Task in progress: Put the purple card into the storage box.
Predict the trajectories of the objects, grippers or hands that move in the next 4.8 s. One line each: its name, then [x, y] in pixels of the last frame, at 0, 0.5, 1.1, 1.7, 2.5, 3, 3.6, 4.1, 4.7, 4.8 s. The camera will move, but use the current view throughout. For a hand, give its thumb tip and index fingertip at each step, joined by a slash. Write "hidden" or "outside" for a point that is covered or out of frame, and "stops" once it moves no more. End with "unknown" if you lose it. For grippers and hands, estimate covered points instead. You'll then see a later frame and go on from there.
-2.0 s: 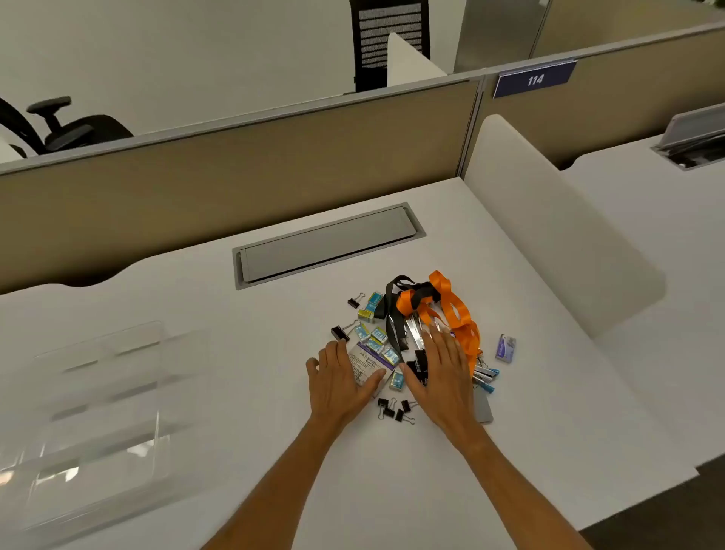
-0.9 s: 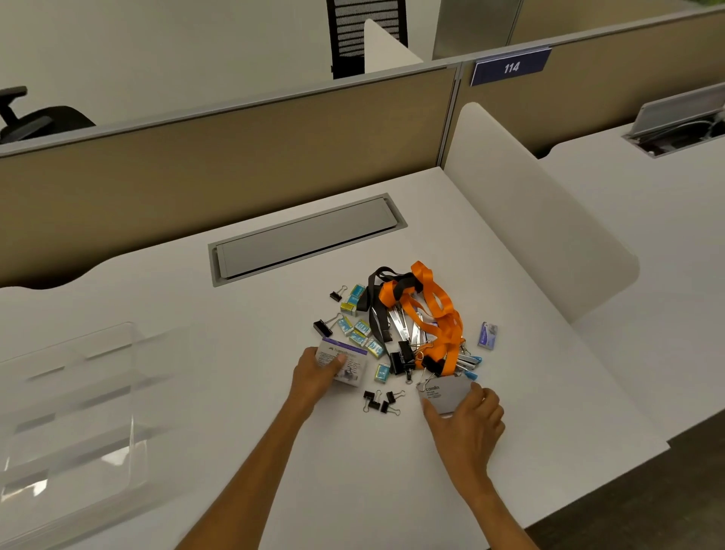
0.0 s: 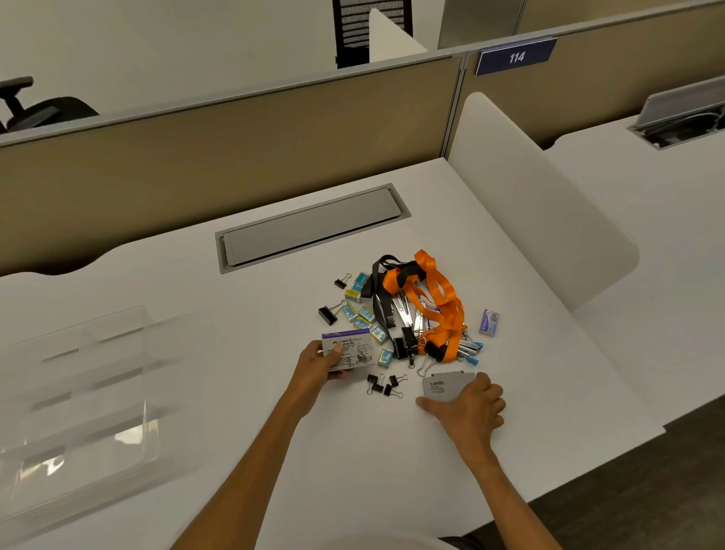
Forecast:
purple card case with white printed back: [348, 349] [359, 352] [359, 349] [355, 349] [240, 390] hidden hidden hidden hidden hidden
purple card case with grey back: [449, 387] [423, 355] [369, 362] [363, 363] [237, 387] [100, 443] [110, 441] [127, 440] [117, 451] [117, 451]
left hand: [341, 347]/[338, 345] [346, 349]/[351, 348] [358, 352]/[358, 350] [351, 361]/[344, 338] [236, 412]/[221, 367] [108, 474]/[94, 423] [112, 469]/[113, 421] [115, 471]/[118, 431] [177, 393]/[172, 378] [210, 390]/[206, 374]
right hand: [419, 401]/[478, 379] [414, 371]/[428, 356] [366, 387]/[373, 351] [362, 383]/[378, 333] [237, 417]/[248, 363] [105, 473]/[116, 416] [119, 458]/[132, 399] [145, 452]/[156, 396] [223, 422]/[238, 383] [250, 412]/[263, 379]

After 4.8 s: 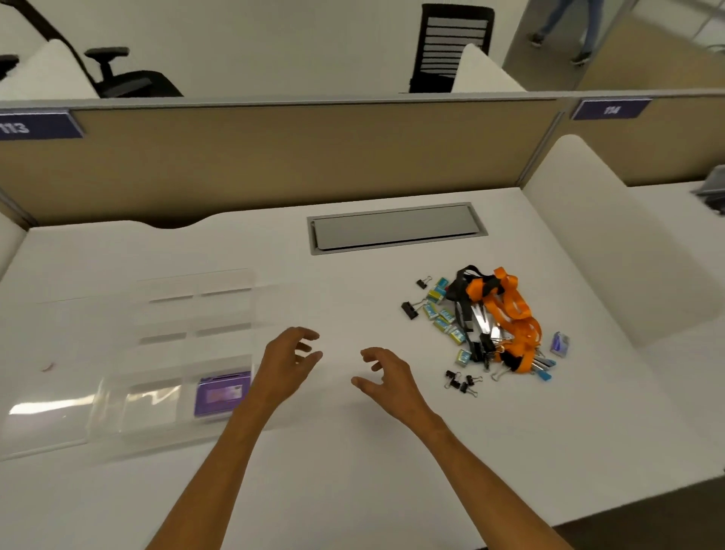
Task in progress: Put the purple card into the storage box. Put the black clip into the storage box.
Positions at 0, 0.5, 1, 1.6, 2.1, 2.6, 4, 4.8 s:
bunch of small black binder clips: [460, 382] [460, 382] [459, 382] [462, 380] [449, 370] [435, 360] [436, 360] [424, 362]
left hand: [320, 355]/[317, 339] [403, 372]/[404, 352] [458, 396]/[460, 363] [455, 377]/[455, 370] [451, 372]/[453, 368] [432, 364]/[433, 358] [426, 347]/[447, 356] [419, 349]/[440, 357]
right hand: [352, 381]/[361, 354] [451, 373]/[459, 354] [461, 400]/[471, 372] [459, 380]/[462, 373] [461, 380]/[461, 364] [469, 383]/[472, 367] [443, 365]/[452, 338] [478, 361]/[470, 333]

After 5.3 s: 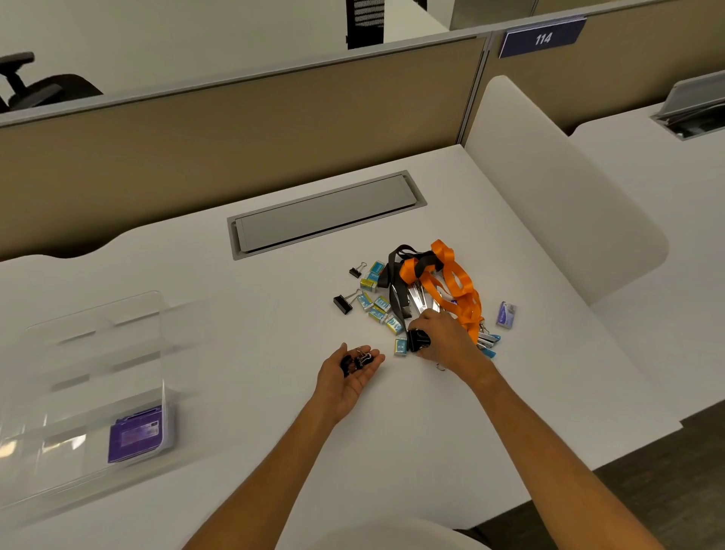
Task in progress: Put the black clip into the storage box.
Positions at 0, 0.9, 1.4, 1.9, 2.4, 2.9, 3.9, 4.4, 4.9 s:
bunch of small black binder clips: [357, 362] [359, 363] [353, 359] [350, 362] [326, 349] [192, 390] [61, 458] [68, 467] [68, 467]
bunch of large black binder clips: [418, 339] [384, 344] [355, 353] [347, 359] [322, 363] [203, 391] [60, 449] [71, 450] [71, 450]
left hand: [351, 346]/[372, 353] [357, 343]/[379, 347] [344, 332]/[364, 334] [344, 333]/[364, 335] [294, 336]/[329, 326] [137, 381]/[183, 354] [10, 434]/[38, 442] outside/[21, 442] [119, 371]/[148, 375]
right hand: [415, 351]/[408, 326] [372, 363]/[375, 329] [344, 368]/[341, 335] [355, 343]/[352, 336] [380, 327]/[342, 324] [231, 350]/[200, 358] [49, 407]/[60, 441] [61, 403]/[72, 430] [189, 361]/[181, 378]

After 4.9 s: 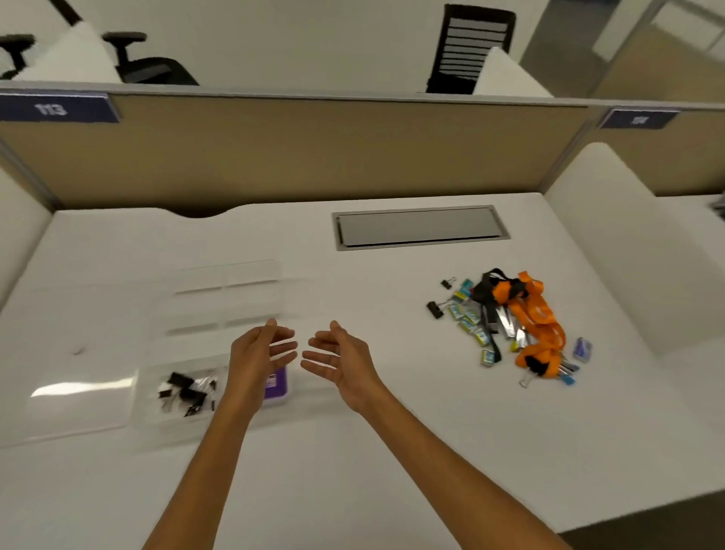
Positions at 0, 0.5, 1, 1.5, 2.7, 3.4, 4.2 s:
large black binder clip: [536, 365] [536, 365] [535, 367] [535, 367] [473, 337] [468, 344] [414, 338]
medium black binder clip: [434, 310] [434, 310] [434, 310] [434, 310] [438, 335] [455, 347] [405, 331]
orange and black strap bundle: [504, 290] [504, 290] [504, 290] [504, 290] [515, 289] [519, 287] [499, 293]
left hand: [273, 322]/[287, 332] [419, 322]/[424, 332] [445, 330]/[441, 331] [438, 326]/[427, 312] [430, 315]/[451, 322] [452, 317]/[472, 336] [411, 316]/[428, 323]
right hand: [331, 326]/[315, 340] [464, 337]/[453, 343] [522, 361]/[541, 361] [527, 368]/[544, 362] [464, 341]/[473, 320] [476, 346]/[480, 329] [459, 288]/[462, 280]

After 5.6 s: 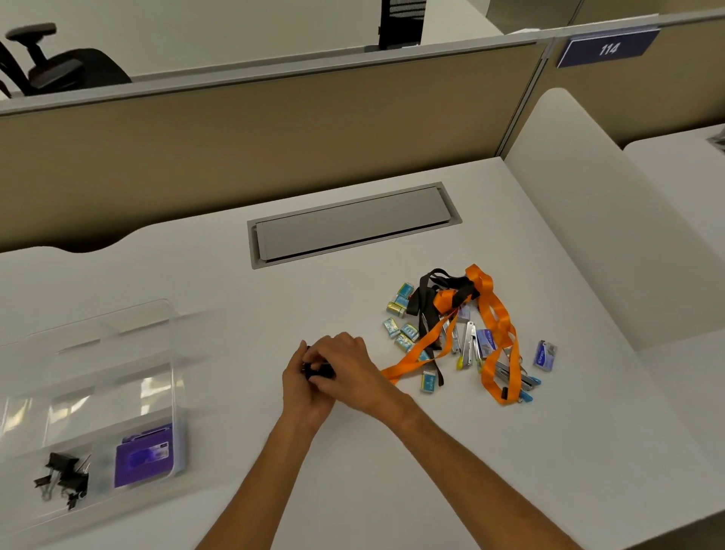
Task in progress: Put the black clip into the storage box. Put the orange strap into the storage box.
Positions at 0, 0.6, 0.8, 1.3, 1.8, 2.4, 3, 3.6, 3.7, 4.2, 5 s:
purple card case with grey back: [144, 456] [144, 456] [144, 456] [144, 456] [144, 456] [144, 456] [144, 456] [129, 470] [132, 468] [139, 460] [139, 460]
large black binder clip: [323, 370] [265, 379] [216, 398] [68, 465] [59, 460] [75, 458] stops
medium black binder clip: [310, 370] [256, 391] [203, 415] [42, 489] hidden hidden hidden hidden hidden hidden hidden
clear plastic storage box: [108, 406] [108, 406] [108, 406] [108, 406] [88, 413] [83, 417] [83, 417] [107, 403] [111, 401] [121, 398] [121, 398]
left hand: [310, 344]/[329, 346] [214, 370]/[265, 348] [146, 405]/[203, 369] outside/[55, 437] outside/[35, 454] outside [141, 414]/[140, 405] [205, 413]/[180, 397] [207, 409]/[179, 395] [248, 384]/[214, 364] [367, 341]/[351, 319]
right hand: [314, 375]/[308, 360] [314, 355]/[277, 353] [253, 374]/[215, 377] [61, 462]/[47, 471] [52, 467]/[52, 478] [65, 455]/[54, 463] [244, 425]/[241, 428] [396, 426]/[388, 428] [403, 426]/[394, 428] [445, 405]/[438, 406] [480, 344]/[477, 344]

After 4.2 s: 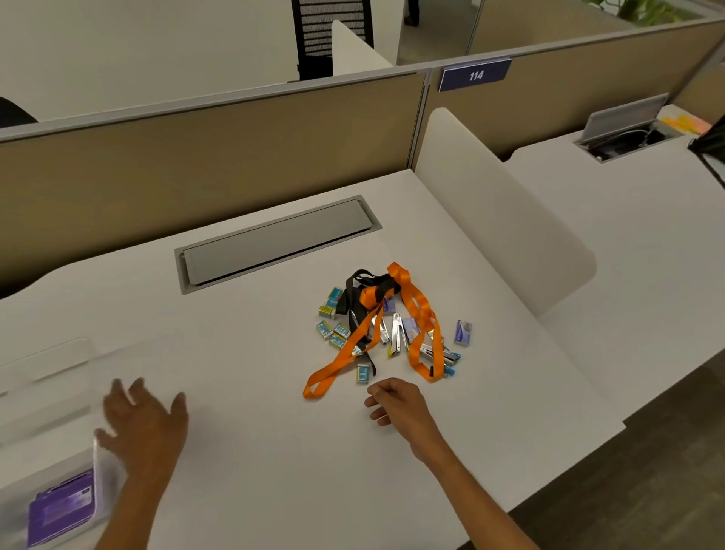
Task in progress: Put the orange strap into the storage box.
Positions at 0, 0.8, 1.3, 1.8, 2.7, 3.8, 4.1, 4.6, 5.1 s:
orange and black strap bundle: [370, 294] [370, 294] [370, 295] [369, 295] [393, 275] [107, 340] outside outside outside
left hand: [181, 407]/[141, 391] [299, 344]/[283, 327] [328, 336]/[316, 317] [322, 332]/[312, 314] [380, 320]/[343, 258] [99, 328]/[88, 320] outside outside outside
right hand: [375, 388]/[370, 391] [400, 329]/[398, 329] [350, 315]/[379, 277] [366, 301]/[367, 292] [390, 262]/[393, 248] [43, 323]/[63, 305] outside outside outside

